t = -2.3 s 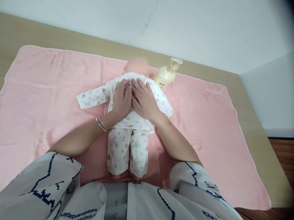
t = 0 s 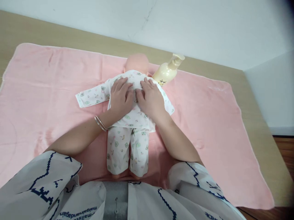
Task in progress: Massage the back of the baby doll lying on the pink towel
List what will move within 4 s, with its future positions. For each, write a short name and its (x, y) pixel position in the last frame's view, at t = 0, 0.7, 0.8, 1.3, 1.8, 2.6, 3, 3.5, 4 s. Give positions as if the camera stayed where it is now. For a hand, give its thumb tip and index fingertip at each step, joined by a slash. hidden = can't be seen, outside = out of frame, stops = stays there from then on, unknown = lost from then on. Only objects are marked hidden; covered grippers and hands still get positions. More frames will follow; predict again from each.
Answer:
left hand: (131, 89)/(133, 86) (133, 92)/(134, 85) (134, 91)/(133, 81) (132, 93)/(134, 83) (129, 93)/(133, 89) (130, 91)/(131, 80) (132, 92)/(133, 83) (132, 92)/(133, 88) (133, 92)/(135, 83)
right hand: (138, 91)/(138, 83) (137, 94)/(136, 84) (138, 90)/(136, 80) (138, 92)/(137, 83) (136, 96)/(137, 86) (136, 91)/(136, 77) (137, 92)/(137, 81) stops

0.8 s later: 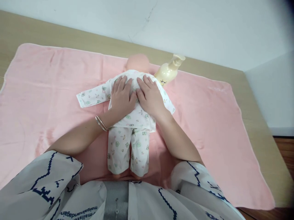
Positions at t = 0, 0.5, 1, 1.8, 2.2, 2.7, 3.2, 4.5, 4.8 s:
left hand: (135, 91)/(134, 81) (133, 93)/(134, 83) (130, 93)/(134, 89) (131, 91)/(132, 80) (133, 92)/(134, 83) (132, 92)/(134, 88) (133, 92)/(136, 84) (131, 91)/(132, 81) (132, 89)/(132, 81)
right hand: (138, 91)/(136, 80) (139, 92)/(137, 83) (137, 96)/(138, 86) (136, 91)/(136, 78) (138, 92)/(138, 81) (138, 94)/(136, 83) (138, 94)/(136, 81) (141, 92)/(137, 79) (143, 87)/(143, 71)

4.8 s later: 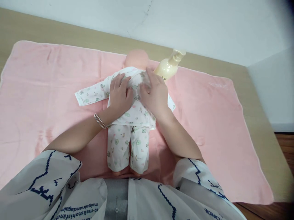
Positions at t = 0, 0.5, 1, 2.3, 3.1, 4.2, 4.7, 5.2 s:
left hand: (131, 87)/(131, 78) (129, 86)/(131, 77) (129, 86)/(131, 78) (139, 49)/(162, 54) (120, 59)/(203, 48) unknown
right hand: (142, 84)/(142, 68) (137, 87)/(133, 74) (136, 89)/(132, 76) (167, 65)/(167, 48) (128, 143)/(136, 86) unknown

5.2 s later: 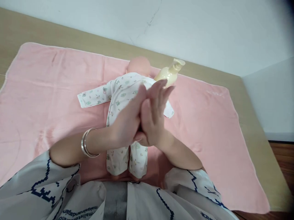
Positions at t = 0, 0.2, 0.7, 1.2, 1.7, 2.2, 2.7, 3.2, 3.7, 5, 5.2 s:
right hand: (136, 141)/(144, 100) (121, 128)/(118, 99) (134, 96)/(132, 83) (135, 94)/(135, 80) (134, 97)/(135, 83) (132, 102)/(128, 89) (130, 106)/(129, 91) (131, 104)/(131, 89) (136, 97)/(134, 84) (139, 92)/(139, 80) (139, 95)/(139, 83)

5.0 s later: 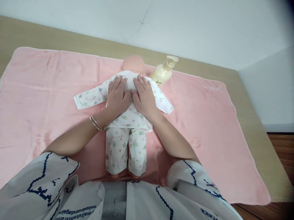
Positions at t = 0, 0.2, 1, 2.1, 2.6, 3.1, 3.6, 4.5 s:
left hand: (128, 90)/(127, 80) (129, 92)/(130, 82) (129, 93)/(132, 87) (128, 93)/(130, 82) (127, 94)/(129, 85) (129, 93)/(129, 81) (128, 93)/(131, 87) (130, 93)/(131, 86)

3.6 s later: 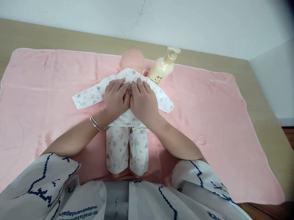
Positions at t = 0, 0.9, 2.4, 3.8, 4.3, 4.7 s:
left hand: (127, 90)/(130, 84) (129, 91)/(130, 83) (126, 91)/(128, 82) (127, 90)/(127, 77) (126, 90)/(126, 80) (125, 93)/(129, 86)
right hand: (132, 92)/(132, 81) (133, 91)/(131, 81) (133, 90)/(132, 79) (132, 89)/(130, 75) (133, 90)/(132, 79) (131, 96)/(129, 85)

